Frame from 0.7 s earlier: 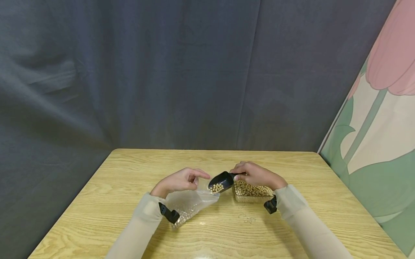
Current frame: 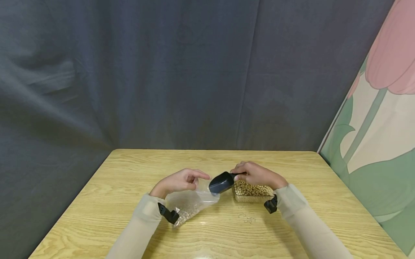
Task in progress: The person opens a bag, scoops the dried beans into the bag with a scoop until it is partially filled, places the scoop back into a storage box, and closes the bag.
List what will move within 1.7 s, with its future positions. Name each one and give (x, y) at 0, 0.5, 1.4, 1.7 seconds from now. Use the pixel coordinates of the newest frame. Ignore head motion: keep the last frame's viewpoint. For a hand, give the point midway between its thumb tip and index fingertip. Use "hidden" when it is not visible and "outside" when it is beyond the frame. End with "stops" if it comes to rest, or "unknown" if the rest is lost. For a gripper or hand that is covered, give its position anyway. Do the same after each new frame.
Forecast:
black plastic scoop: (223, 183) (227, 179) (249, 171) (257, 170)
right hand: (236, 177) (241, 174) (263, 167) (272, 167)

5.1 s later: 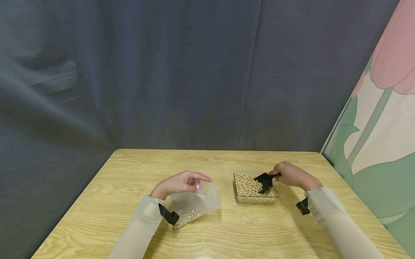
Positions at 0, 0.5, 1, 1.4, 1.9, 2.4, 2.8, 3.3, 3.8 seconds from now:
black plastic scoop: (265, 181) (263, 181) (263, 182) (260, 183) (258, 184) stops
right hand: (275, 177) (274, 175) (273, 176) (270, 182) stops

